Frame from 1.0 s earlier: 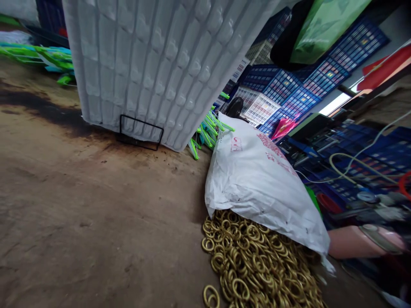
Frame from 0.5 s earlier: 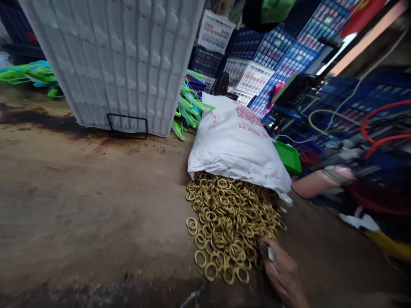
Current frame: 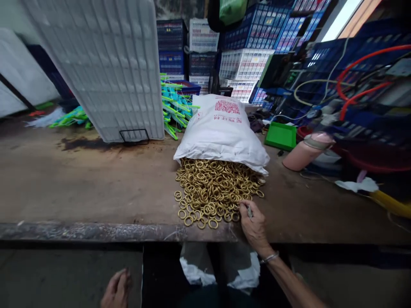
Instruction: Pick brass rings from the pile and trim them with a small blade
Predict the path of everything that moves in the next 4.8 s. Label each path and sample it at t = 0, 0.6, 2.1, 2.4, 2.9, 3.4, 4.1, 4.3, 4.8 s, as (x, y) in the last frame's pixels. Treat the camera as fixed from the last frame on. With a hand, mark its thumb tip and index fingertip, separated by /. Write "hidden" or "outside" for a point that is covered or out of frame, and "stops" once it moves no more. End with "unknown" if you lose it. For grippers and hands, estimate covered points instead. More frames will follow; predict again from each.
small blade with white handle: (249, 211) (214, 225) (222, 234) (223, 236) (224, 232) (227, 230) (215, 234) (214, 233) (197, 223)
brass ring: hidden (204, 226) (213, 235) (214, 238) (214, 240) (213, 237) (218, 248) (211, 254) (188, 257)
left hand: (126, 271)/(125, 271) (197, 239)/(197, 237) (214, 232)/(213, 234) (216, 237)/(215, 245) (218, 239)/(216, 248) (212, 237)/(212, 245) (218, 250)/(219, 262) (210, 253)/(216, 263) (189, 242)/(190, 245)
right hand: (241, 205)/(239, 204) (220, 229)/(213, 218) (221, 235)/(220, 234) (216, 235)/(219, 238) (215, 231)/(217, 242) (219, 229)/(219, 240) (222, 244)/(215, 244) (220, 241)/(213, 239) (206, 228)/(200, 212)

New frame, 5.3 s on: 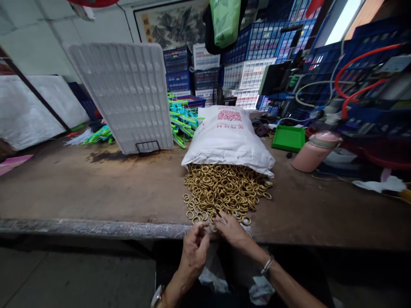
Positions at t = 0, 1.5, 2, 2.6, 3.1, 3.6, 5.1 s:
small blade with white handle: (220, 217) (217, 237) (217, 221) (218, 217) (227, 214) (228, 218) (233, 224)
brass ring: (213, 228) (210, 239) (210, 242) (202, 249) hidden hidden hidden
brass ring: hidden hidden hidden hidden (217, 224) (218, 218) (226, 229)
left hand: (210, 234)/(210, 225) (213, 233)/(214, 243) (208, 238)/(215, 248) (205, 232)/(206, 237) (215, 223)/(214, 219) (219, 219)/(221, 224) (227, 228)/(226, 239)
right hand: (215, 222)/(219, 226) (226, 245)/(217, 242) (224, 225)/(219, 222) (223, 219)/(219, 217) (224, 214)/(223, 217) (222, 214)/(221, 217) (246, 232)/(236, 224)

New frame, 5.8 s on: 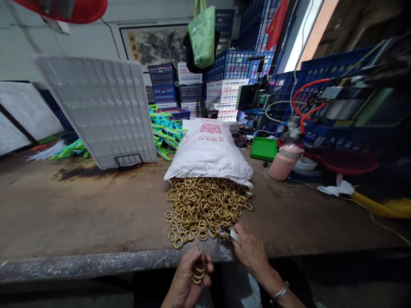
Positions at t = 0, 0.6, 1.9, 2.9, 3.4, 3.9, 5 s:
small blade with white handle: (232, 233) (218, 246) (219, 242) (205, 237) (211, 237) (212, 241) (208, 243)
brass ring: (223, 234) (205, 246) (206, 250) (189, 278) hidden hidden hidden
left hand: (200, 247)/(204, 255) (202, 244)/(204, 253) (202, 249)/(204, 261) (194, 257)/(196, 258) (193, 243)/(194, 246) (202, 245)/(203, 254) (200, 252)/(201, 261)
right hand: (235, 235)/(232, 235) (209, 245)/(210, 250) (210, 241)/(211, 252) (208, 237)/(207, 235) (212, 238)/(209, 238) (202, 237)/(206, 247) (219, 250)/(211, 244)

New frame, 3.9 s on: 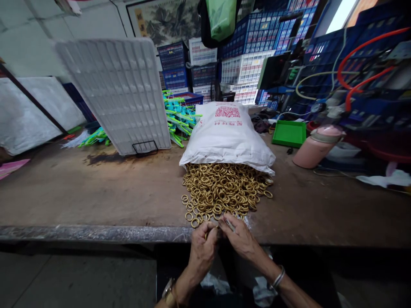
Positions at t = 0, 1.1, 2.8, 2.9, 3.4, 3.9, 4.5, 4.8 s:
left hand: (219, 227)/(220, 234) (217, 232)/(218, 241) (215, 221)/(215, 227) (213, 220)/(214, 226) (212, 222)/(212, 227) (212, 223)/(212, 231) (212, 224)/(213, 230) (214, 225)/(216, 224)
right hand: (219, 220)/(223, 229) (235, 233)/(227, 227) (217, 219)/(223, 229) (216, 219)/(220, 228) (214, 221)/(217, 230) (215, 220)/(218, 230) (216, 222)/(215, 225) (215, 225)/(217, 230)

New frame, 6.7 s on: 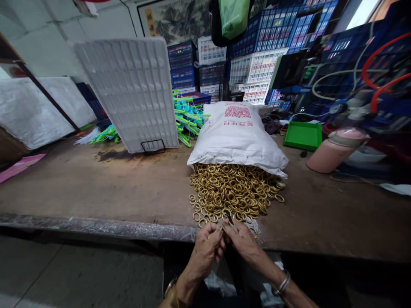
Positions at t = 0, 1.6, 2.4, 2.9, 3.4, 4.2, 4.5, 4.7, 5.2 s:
small blade with white handle: (232, 224) (227, 228) (228, 230) (206, 230) (202, 228) (227, 228) (227, 226) (227, 225) (226, 231)
brass ring: (221, 228) (227, 254) hidden hidden hidden hidden hidden hidden hidden
left hand: (221, 228)/(221, 236) (225, 250)/(225, 258) (243, 264)/(241, 271) unknown
right hand: (222, 222)/(224, 232) (234, 232)/(228, 231) (234, 232)/(228, 230) (215, 234)/(204, 218) (211, 231)/(204, 220) (217, 224)/(218, 232) (217, 224)/(220, 233) (217, 223)/(221, 233) (224, 232)/(221, 237)

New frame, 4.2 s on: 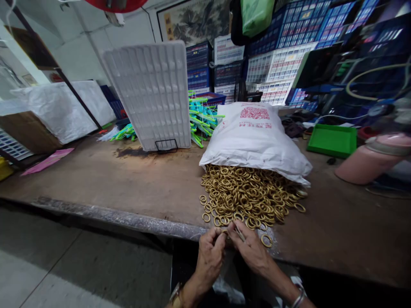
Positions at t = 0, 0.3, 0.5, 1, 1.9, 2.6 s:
small blade with white handle: (239, 233) (240, 230) (240, 229) (238, 235) (282, 231) (268, 239)
brass ring: (224, 232) (228, 235) (228, 234) (227, 232) (226, 244) (237, 271)
left hand: (226, 233)/(230, 242) (230, 236)/(234, 246) (229, 233)/(230, 243) (224, 230)/(227, 240) (226, 238)/(227, 246) (236, 247)/(237, 257)
right hand: (228, 227)/(230, 235) (229, 227)/(232, 237) (229, 226)/(233, 237) (236, 236)/(233, 241) (273, 229)/(272, 232) (270, 240)/(270, 237)

